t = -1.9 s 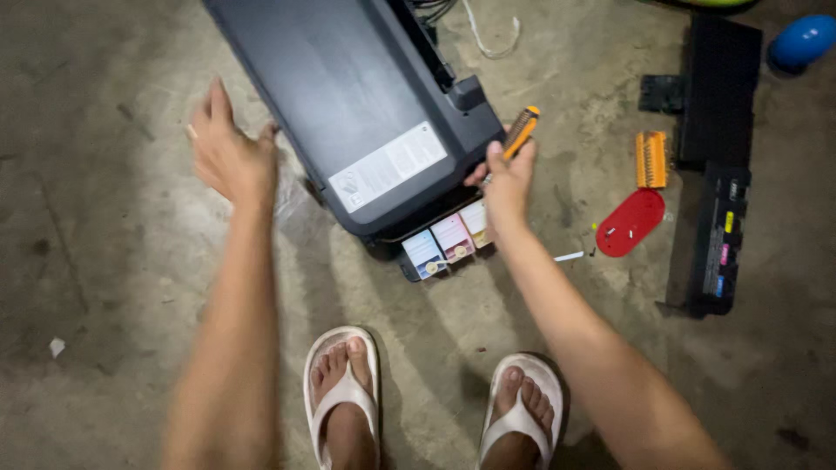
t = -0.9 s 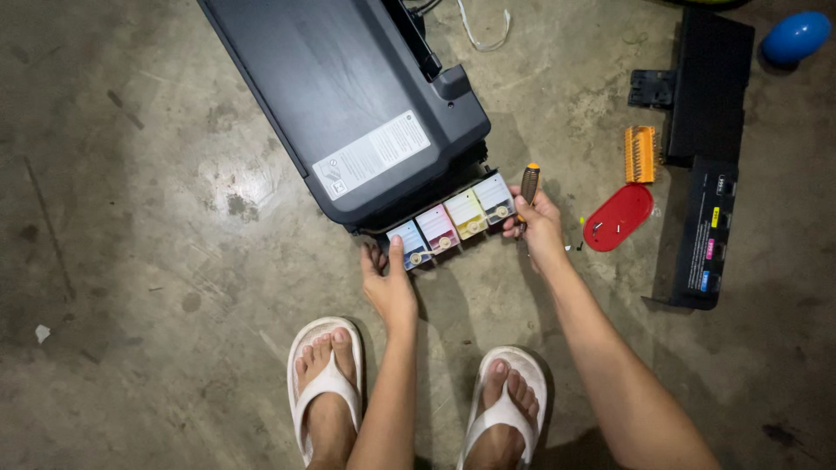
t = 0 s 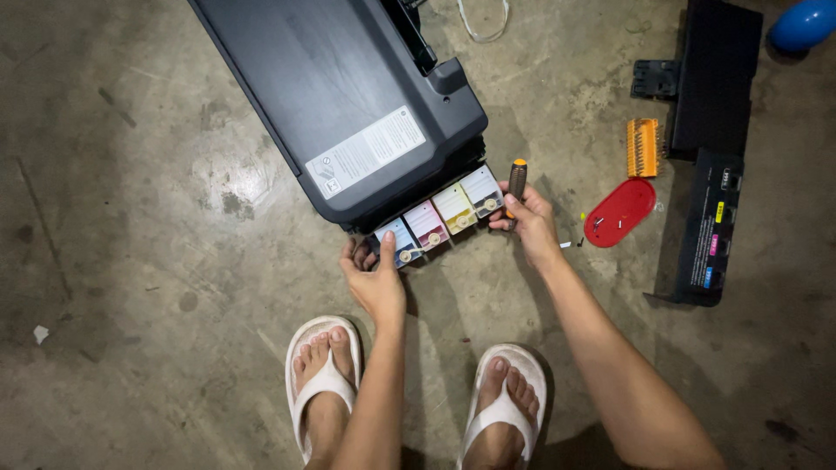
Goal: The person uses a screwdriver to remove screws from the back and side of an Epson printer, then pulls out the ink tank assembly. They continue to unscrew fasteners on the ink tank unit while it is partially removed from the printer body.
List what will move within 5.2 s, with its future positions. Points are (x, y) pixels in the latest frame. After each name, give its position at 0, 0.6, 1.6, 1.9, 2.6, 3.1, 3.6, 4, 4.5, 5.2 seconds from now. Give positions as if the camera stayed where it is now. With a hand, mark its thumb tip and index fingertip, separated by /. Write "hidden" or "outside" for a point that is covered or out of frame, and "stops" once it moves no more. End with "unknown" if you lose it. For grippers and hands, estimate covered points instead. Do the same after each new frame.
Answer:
left hand: (388, 236)/(354, 240) (389, 242)/(354, 243) (389, 243)/(357, 247) (387, 241)/(357, 244) (388, 239)/(354, 245) (386, 240)/(359, 243) (383, 240)/(358, 243) (390, 247)/(360, 246) (393, 250)/(359, 245) (391, 249)/(373, 242)

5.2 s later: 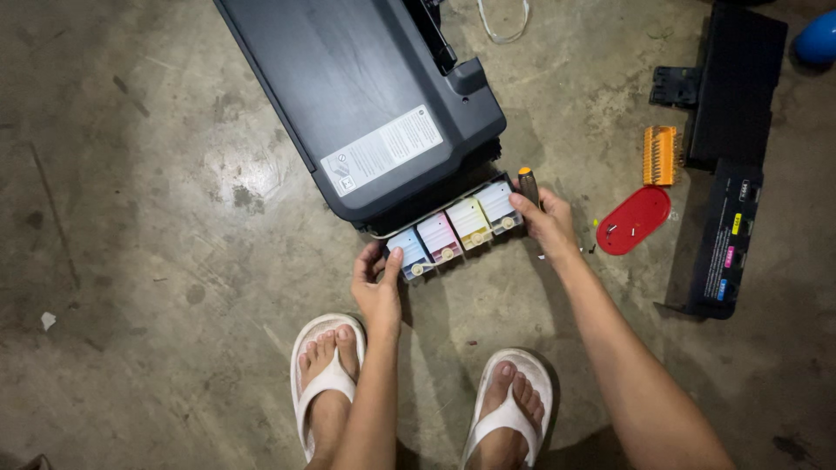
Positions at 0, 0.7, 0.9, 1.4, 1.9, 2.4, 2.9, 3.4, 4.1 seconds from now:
orange and black screwdriver: (529, 191) (521, 181) (522, 182) (515, 180) (523, 177) (524, 182) (522, 176) (532, 184) (530, 193)
four-colour ink tank assembly: (455, 231) (445, 223) stops
left hand: (398, 252)/(380, 244) (386, 243)/(361, 245) (388, 242)/(364, 240) (387, 245)/(365, 245) (386, 242)/(363, 242) (390, 243)/(364, 239) (386, 239)/(369, 232) (391, 243)/(365, 233) (425, 260)/(359, 236)
right hand: (515, 196)/(512, 187) (504, 185)/(505, 193) (502, 185)/(504, 194) (502, 182)/(510, 203) (503, 180)/(505, 186) (502, 182)/(503, 178) (503, 181)/(499, 181) (520, 178)/(506, 177) (517, 190)/(504, 189)

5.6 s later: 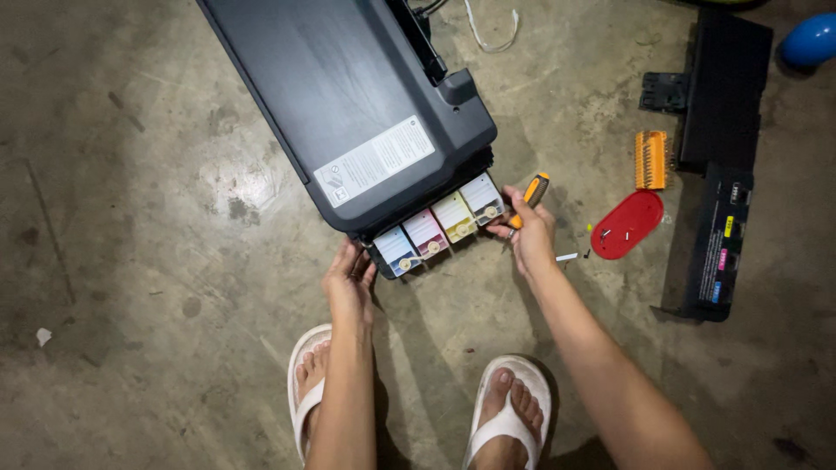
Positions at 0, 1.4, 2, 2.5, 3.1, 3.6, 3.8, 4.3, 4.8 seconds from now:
orange and black screwdriver: (529, 200) (519, 201) (525, 203) (552, 213) (617, 229) (610, 227) (609, 229) (609, 235) (620, 238)
left hand: (349, 246)/(352, 233) (352, 246)/(346, 239) (353, 243)/(348, 234) (345, 242)/(336, 232) (456, 242)/(449, 227) (566, 259)/(573, 237) (567, 253)/(570, 237) (574, 244)/(568, 227) (579, 227)/(577, 225)
right hand: (521, 193)/(506, 189) (507, 197)/(496, 191) (516, 197)/(504, 187) (537, 211)/(532, 202) (604, 233)/(615, 222) (604, 229)/(609, 224) (603, 231)/(614, 221) (602, 233)/(609, 230) (599, 235)/(587, 235)

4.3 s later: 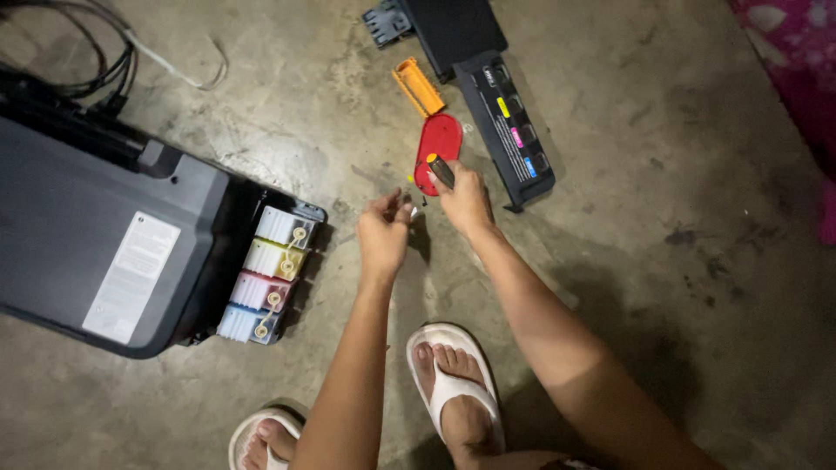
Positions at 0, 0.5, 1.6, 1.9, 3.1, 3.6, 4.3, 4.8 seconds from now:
orange and black screwdriver: (441, 172) (437, 178) (412, 213) (405, 219) (359, 222) (350, 199) hidden hidden
four-colour ink tank assembly: (268, 275) (268, 275) (268, 275) (268, 275) (268, 275) (268, 275) (284, 257) (282, 257)
small silver screw: hidden hidden (357, 212) (351, 213) hidden (315, 186) hidden hidden
left hand: (407, 206)/(398, 191) (397, 191)/(401, 186) (341, 212)/(354, 207) (338, 214)/(354, 209) (326, 216)/(339, 214) (338, 225)/(339, 222) (329, 227)/(307, 190) (328, 222)/(304, 195)
right hand: (432, 175)/(441, 167) (413, 190)/(410, 192) (396, 211)/(378, 202) (389, 219)/(370, 206) (357, 229)/(330, 201) (345, 205)/(321, 185) (333, 197)/(311, 181) (330, 196)/(309, 182)

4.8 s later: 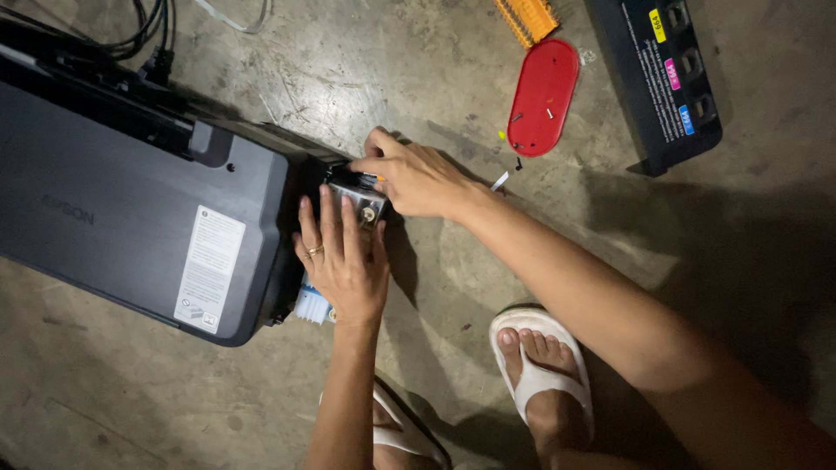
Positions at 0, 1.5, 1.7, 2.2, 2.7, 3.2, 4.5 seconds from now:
right hand: (380, 185)/(354, 172) (382, 187)/(382, 176) (384, 187)/(380, 176) (392, 187)/(385, 172) (396, 188)/(389, 173) (392, 185)/(388, 170) (405, 204)/(400, 179)

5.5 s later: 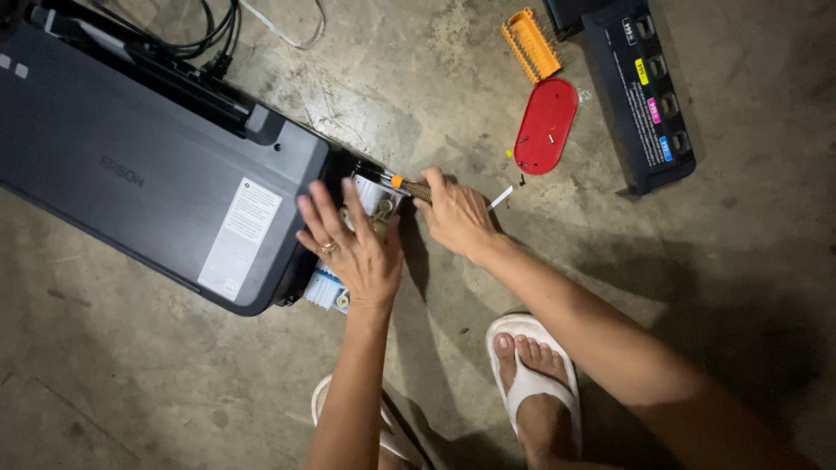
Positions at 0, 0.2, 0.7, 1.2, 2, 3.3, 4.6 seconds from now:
left hand: (398, 219)/(345, 181) (400, 221)/(314, 182) (398, 217)/(316, 179) (399, 218)/(315, 179) (397, 219)/(316, 180) (380, 273)/(389, 237) (392, 266)/(409, 229)
right hand: (419, 199)/(426, 175) (416, 197)/(422, 180) (412, 198)/(423, 189) (414, 190)/(419, 180) (415, 207)/(420, 182) (412, 208)/(417, 190) (418, 210)/(423, 191)

